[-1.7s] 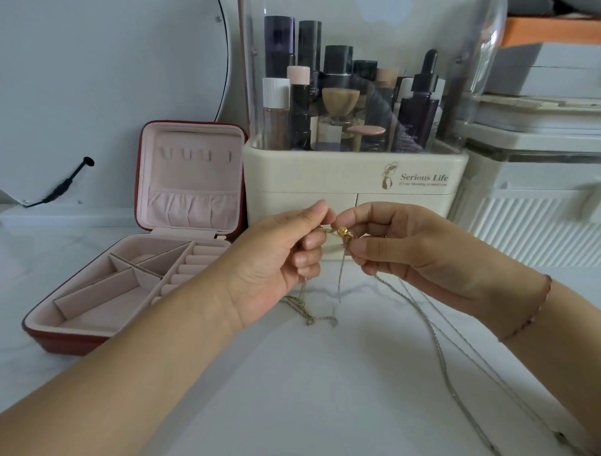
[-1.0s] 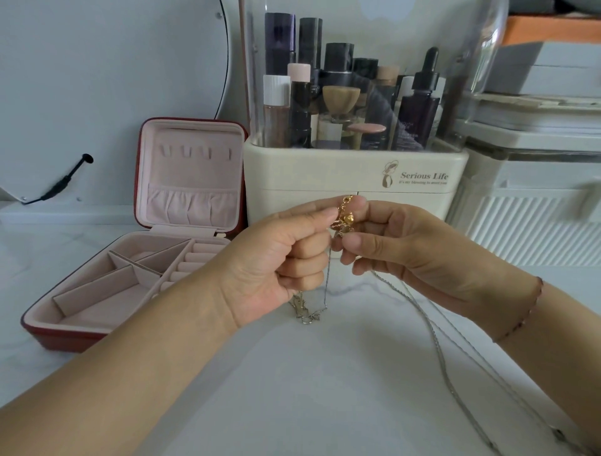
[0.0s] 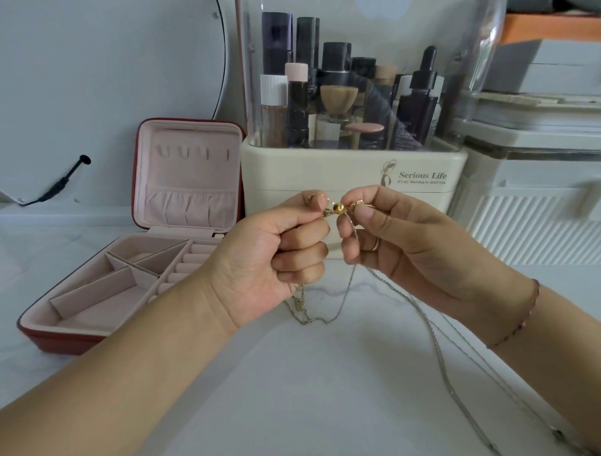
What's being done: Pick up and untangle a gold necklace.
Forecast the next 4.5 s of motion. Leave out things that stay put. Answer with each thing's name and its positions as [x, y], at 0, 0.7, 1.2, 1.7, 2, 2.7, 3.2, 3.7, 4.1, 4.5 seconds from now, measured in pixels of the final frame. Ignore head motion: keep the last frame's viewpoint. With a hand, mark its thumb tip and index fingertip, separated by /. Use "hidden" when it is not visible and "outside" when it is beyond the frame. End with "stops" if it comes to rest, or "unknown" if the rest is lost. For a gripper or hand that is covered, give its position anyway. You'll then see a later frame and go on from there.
tangled gold and silver necklace with bead pendants: [342, 224] [343, 237] [353, 241] [339, 258] [340, 253] [336, 261] [365, 246] [384, 241] [349, 224] [334, 270]
left hand: [322, 215]/[321, 212] [326, 224]/[344, 222] [343, 231]/[346, 238] [345, 234]/[348, 244] [345, 228]/[346, 241] [356, 230]/[348, 239] [361, 279]/[358, 284] [321, 261]/[321, 269] [303, 253]/[302, 256] [269, 211]/[278, 204]
right hand: [355, 213]/[342, 208] [351, 216]/[338, 228] [352, 217]/[340, 223] [345, 240]/[336, 220] [340, 242]/[334, 234] [344, 246]/[335, 241] [371, 201]/[369, 212] [412, 164]/[412, 171] [394, 175]/[400, 191] [379, 197]/[382, 206]

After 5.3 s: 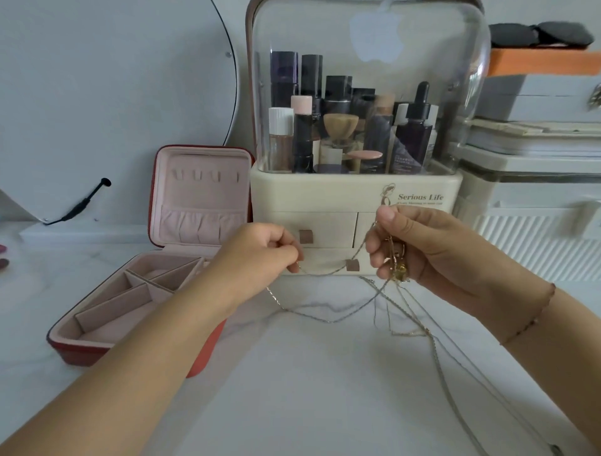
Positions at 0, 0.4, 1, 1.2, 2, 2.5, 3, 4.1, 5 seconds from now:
tangled gold and silver necklace with bead pendants: [376, 268] [363, 296] [346, 303] [330, 288] [335, 257] [355, 251] [372, 263] [358, 272] [375, 253]
left hand: [288, 253]/[304, 258] [368, 270]/[358, 266] [350, 261]/[352, 266] [344, 246]/[347, 249] [313, 220]/[319, 234] [299, 221]/[300, 241] [320, 245]/[325, 264] [353, 251]/[362, 258] [298, 242]/[301, 268]
right hand: [378, 214]/[376, 239] [351, 240]/[354, 258] [352, 237]/[341, 257] [348, 246]/[325, 273] [351, 239]/[338, 245] [370, 218]/[361, 204] [381, 202]/[365, 196] [361, 222]/[347, 215] [424, 170]/[405, 167]

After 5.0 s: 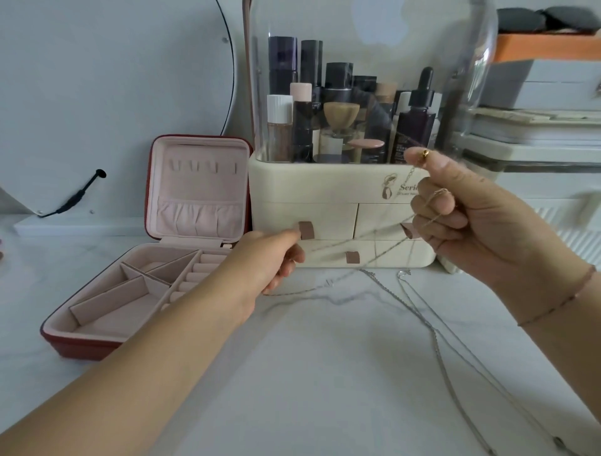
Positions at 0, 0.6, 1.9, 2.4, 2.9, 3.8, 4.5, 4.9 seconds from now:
tangled gold and silver necklace with bead pendants: [376, 244] [369, 259] [352, 244] [312, 286] [326, 303] [332, 301] [332, 300] [327, 298]
left hand: [298, 234]/[300, 260] [321, 256]/[319, 283] [317, 207]/[327, 220] [316, 202]/[326, 216] [337, 217]/[347, 248] [338, 224]/[344, 249] [322, 221]/[347, 210] [331, 209]/[360, 195]
right hand: [428, 158]/[408, 155] [400, 185]/[371, 182] [410, 185]/[370, 185] [354, 310]/[336, 303] [353, 259]/[335, 249] [369, 225]/[365, 236] [355, 243]/[344, 250] [328, 250]/[328, 244]

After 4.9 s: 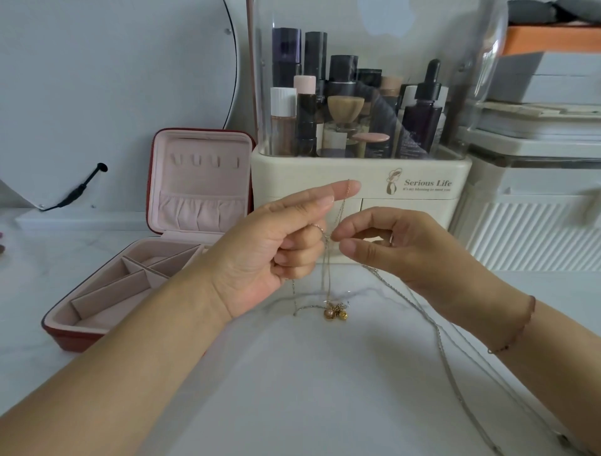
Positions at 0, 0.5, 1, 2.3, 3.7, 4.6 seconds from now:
tangled gold and silver necklace with bead pendants: [331, 293] [332, 295] [341, 296] [335, 236] [330, 320] [314, 304]
left hand: [336, 203]/[365, 189] [339, 211]/[375, 190] [344, 229]/[341, 224] [254, 166]/[274, 182] [292, 297]/[299, 281] [311, 276]/[318, 287]
right hand: [332, 244]/[331, 239] [330, 251]/[332, 249] [358, 226]/[361, 232] [449, 155]/[440, 163] [356, 308]/[343, 295] [308, 316]/[322, 299]

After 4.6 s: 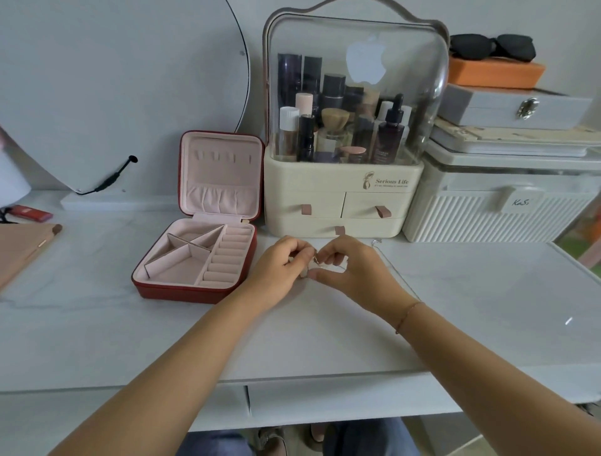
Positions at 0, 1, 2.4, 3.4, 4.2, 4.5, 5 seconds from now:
tangled gold and silver necklace with bead pendants: [312, 265] [327, 276] [328, 281] [342, 290] [334, 248] [339, 245] [340, 250]
left hand: [310, 247]/[314, 254] [314, 249]/[317, 247] [299, 235]/[315, 229] [292, 265]/[298, 254] [319, 161]/[341, 168] [333, 145]/[360, 150] [333, 146]/[361, 151]
right hand: [308, 273]/[318, 262] [330, 237]/[323, 245] [344, 232]/[341, 241] [393, 214]/[380, 218] [356, 241]/[364, 261] [352, 282]/[352, 268] [329, 247]/[326, 253]

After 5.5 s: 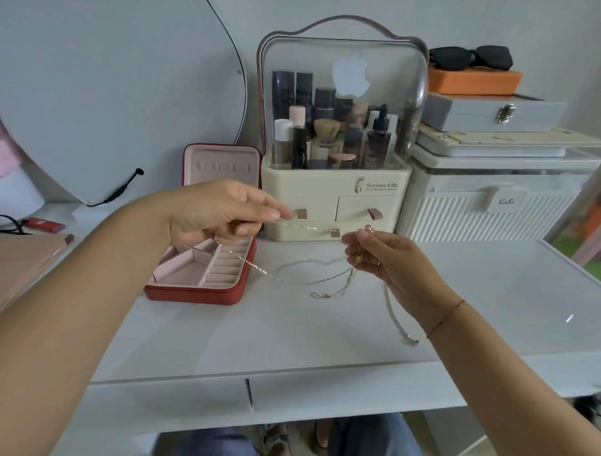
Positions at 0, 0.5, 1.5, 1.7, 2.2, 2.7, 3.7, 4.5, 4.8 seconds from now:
tangled gold and silver necklace with bead pendants: [333, 261] [326, 262] [321, 267] [321, 265] [328, 262] [314, 259] [305, 247] [315, 250] [316, 257]
left hand: [276, 219]/[292, 221] [274, 229]/[280, 242] [306, 243]/[313, 247] [305, 241]/[309, 246] [318, 245]/[325, 253] [308, 236]/[301, 245] [310, 214]/[316, 216] [310, 224]/[315, 227] [309, 223]/[315, 229]
right hand: [357, 233]/[343, 240] [349, 228]/[332, 234] [328, 228]/[326, 245] [333, 227]/[325, 241] [330, 226]/[316, 232] [327, 238]/[313, 230] [322, 230]/[317, 231] [342, 210]/[339, 218] [344, 208]/[340, 216]

